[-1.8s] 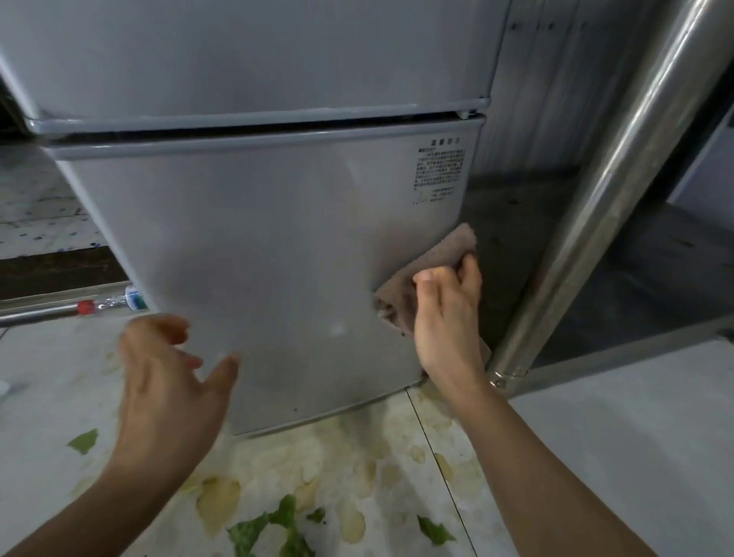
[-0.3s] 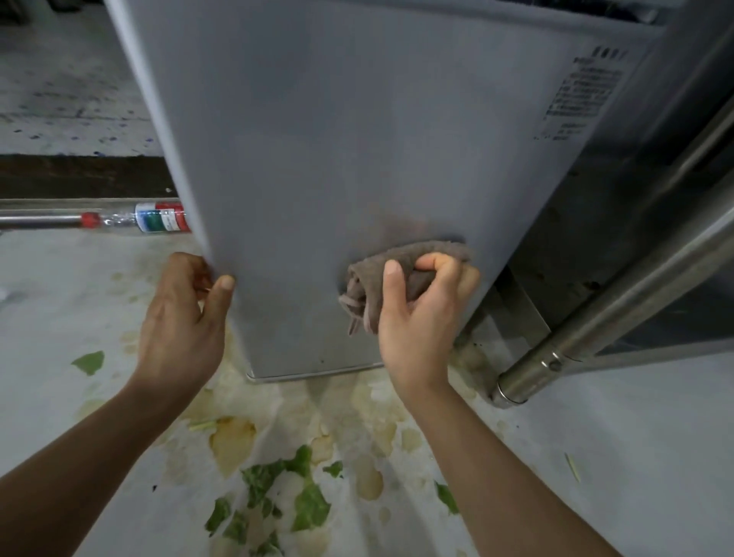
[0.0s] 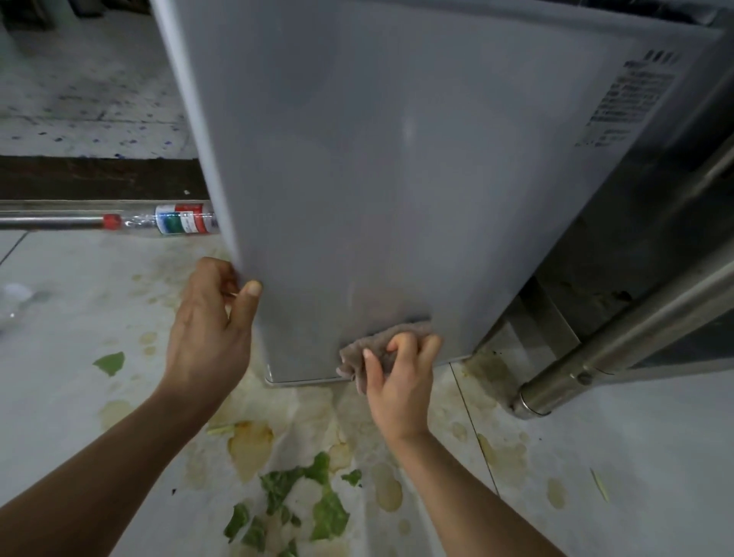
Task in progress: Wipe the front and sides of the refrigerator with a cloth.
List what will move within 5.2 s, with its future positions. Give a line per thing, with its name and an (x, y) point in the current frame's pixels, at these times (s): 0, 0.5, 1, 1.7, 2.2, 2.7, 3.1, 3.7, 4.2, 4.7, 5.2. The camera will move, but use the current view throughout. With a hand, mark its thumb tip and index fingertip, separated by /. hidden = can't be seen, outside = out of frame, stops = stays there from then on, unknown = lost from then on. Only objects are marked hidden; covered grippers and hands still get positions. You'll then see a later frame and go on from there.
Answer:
brown cleaning cloth: (381, 348) (350, 309) (321, 271) (268, 312) (290, 331) (345, 366) (372, 347) (420, 347) (450, 349) (484, 330) (488, 323)
left hand: (254, 277)/(244, 279) (254, 275)/(245, 281) (214, 334)/(220, 297) (179, 372)/(187, 344) (214, 368)/(221, 336) (273, 340)/(257, 332) stops
right hand: (368, 348)/(389, 352) (338, 318)/(346, 315) (309, 290)/(282, 284) (258, 340)/(239, 328) (301, 356)/(271, 347) (360, 385)/(337, 381) (376, 369)/(350, 361) (427, 377)/(410, 357) (448, 363)/(455, 348) (486, 335)/(522, 300) (491, 326)/(521, 292)

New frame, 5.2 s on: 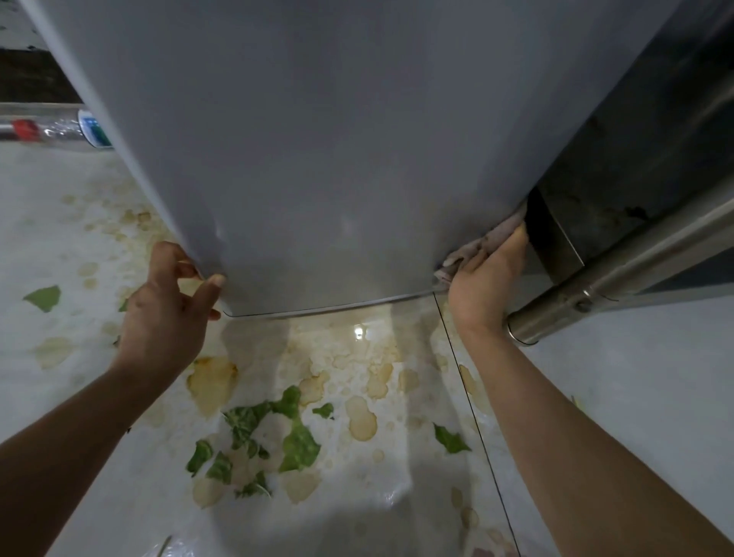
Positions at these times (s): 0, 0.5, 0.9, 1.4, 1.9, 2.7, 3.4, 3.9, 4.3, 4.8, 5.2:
brown cleaning cloth: (479, 247) (439, 291) (393, 305) (402, 305) (276, 325) (246, 358) (464, 287) (453, 284) (482, 245) (584, 104) outside
left hand: (221, 272)/(197, 262) (221, 272)/(197, 264) (220, 272)/(197, 263) (222, 269)/(199, 265) (165, 305)/(191, 259) (144, 317)/(154, 267) (417, 222)/(457, 200) (442, 172)/(468, 153) (440, 188)/(478, 160) outside outside
right hand: (482, 251)/(520, 210) (454, 292)/(465, 282) (409, 307)/(415, 296) (422, 305)/(423, 291) (301, 318)/(312, 309) (260, 345)/(275, 334) (485, 285)/(489, 269) (456, 284)/(456, 253) (492, 250)/(504, 213) (608, 78)/(647, 23) outside

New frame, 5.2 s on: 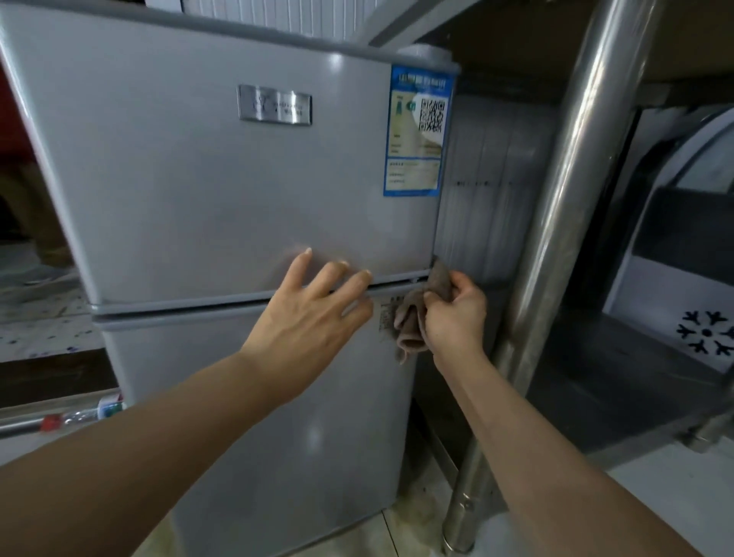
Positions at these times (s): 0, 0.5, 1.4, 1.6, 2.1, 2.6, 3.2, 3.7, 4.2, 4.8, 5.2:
brown cleaning cloth: (417, 311) (428, 257) (434, 126) (421, 217) (400, 317) (342, 303) outside outside outside outside (167, 7)
left hand: (329, 324)/(353, 304) (311, 238)/(354, 197) (309, 154)/(342, 56) (297, 161)/(335, 75) (228, 277)/(274, 218) (169, 323)/(247, 256) outside unknown
right hand: (427, 292)/(434, 267) (431, 240)/(442, 213) (455, 94)/(463, 59) (441, 186)/(447, 165) (405, 295)/(410, 269) (347, 287)/(359, 256) outside outside outside outside (91, 19)/(172, 6)

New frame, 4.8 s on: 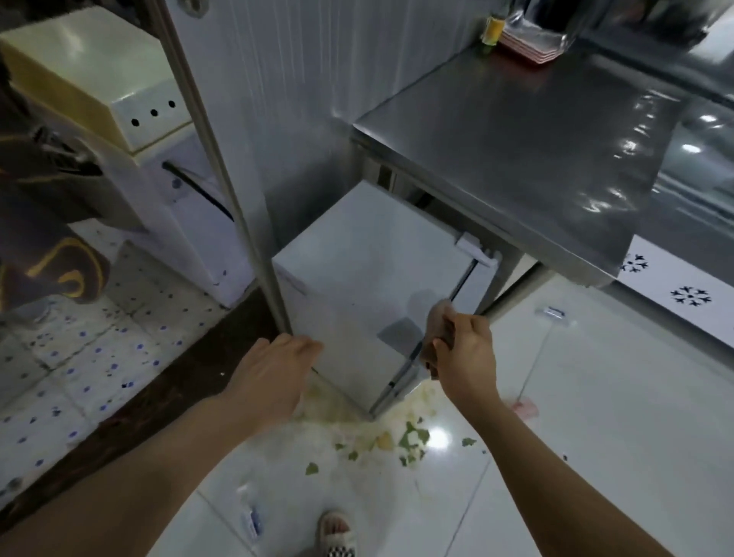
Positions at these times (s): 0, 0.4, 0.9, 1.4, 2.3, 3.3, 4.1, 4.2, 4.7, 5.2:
brown cleaning cloth: (436, 335) (423, 313) (419, 310) (331, 262) (354, 226) (376, 311) (415, 353) (416, 357) (398, 375) (375, 350)
left hand: (307, 377)/(325, 339) (310, 319)/(327, 294) (295, 291)/(319, 273) (275, 274)/(292, 261) (274, 262)/(288, 249) (300, 315)/(323, 288) (344, 323)/(348, 304) (344, 322)/(347, 305) (326, 318)/(329, 302) (310, 298)/(321, 291)
right hand: (443, 337)/(450, 311) (416, 343)/(422, 309) (406, 325)/(419, 302) (314, 281)/(326, 254) (349, 243)/(352, 221) (369, 339)/(376, 312) (409, 364)/(411, 350) (407, 367)/(409, 354) (377, 376)/(393, 367) (368, 363)/(359, 346)

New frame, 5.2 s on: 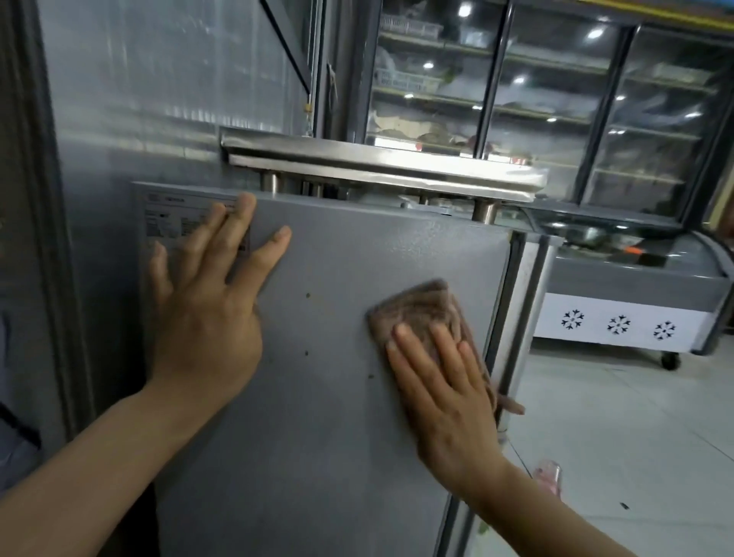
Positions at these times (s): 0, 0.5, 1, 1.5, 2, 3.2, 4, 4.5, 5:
brown cleaning cloth: (422, 330) (347, 240) (276, 215) (217, 326) (163, 302) (233, 370) (164, 249) (186, 256) (312, 299)
left hand: (239, 298)/(278, 227) (143, 330)/(187, 251) (132, 382)/(140, 292) (127, 393)/(106, 301) (73, 405)/(40, 313) (170, 436)/(125, 349) (155, 405)/(79, 324) (150, 413)/(77, 325) (181, 449)/(170, 359)
right hand: (412, 395)/(392, 334) (324, 306)/(315, 245) (281, 286)/(250, 224) (246, 382)/(205, 338) (157, 371)/(150, 339) (263, 428)/(220, 387) (182, 321)/(141, 268) (201, 334)/(172, 279) (329, 370)/(293, 314)

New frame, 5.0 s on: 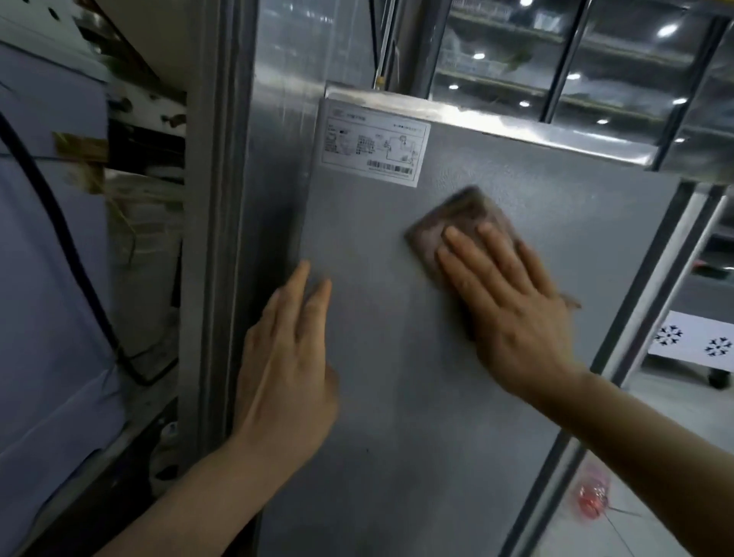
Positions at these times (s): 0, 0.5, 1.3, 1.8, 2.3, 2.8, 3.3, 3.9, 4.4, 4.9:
brown cleaning cloth: (462, 232) (432, 405) (607, 334) (567, 430) (567, 388) (464, 459) (382, 485) (335, 488) (311, 415) (292, 362)
left hand: (321, 362)/(322, 276) (355, 428)/(366, 341) (453, 441)/(476, 366) (429, 456)/(469, 392) (383, 487)/(419, 417) (336, 504)/(365, 424) (313, 492)/(341, 408) (281, 513)/(282, 428) (281, 509)/(256, 442) (236, 523)/(219, 469)
right hand: (469, 304)/(442, 245) (464, 452)/(423, 412) (593, 372)/(611, 322) (543, 473)/(555, 432) (540, 431)/(552, 385) (480, 501)/(453, 464) (410, 543)/(370, 508) (369, 540)/(323, 511) (332, 474)/(298, 438) (298, 420)/(273, 381)

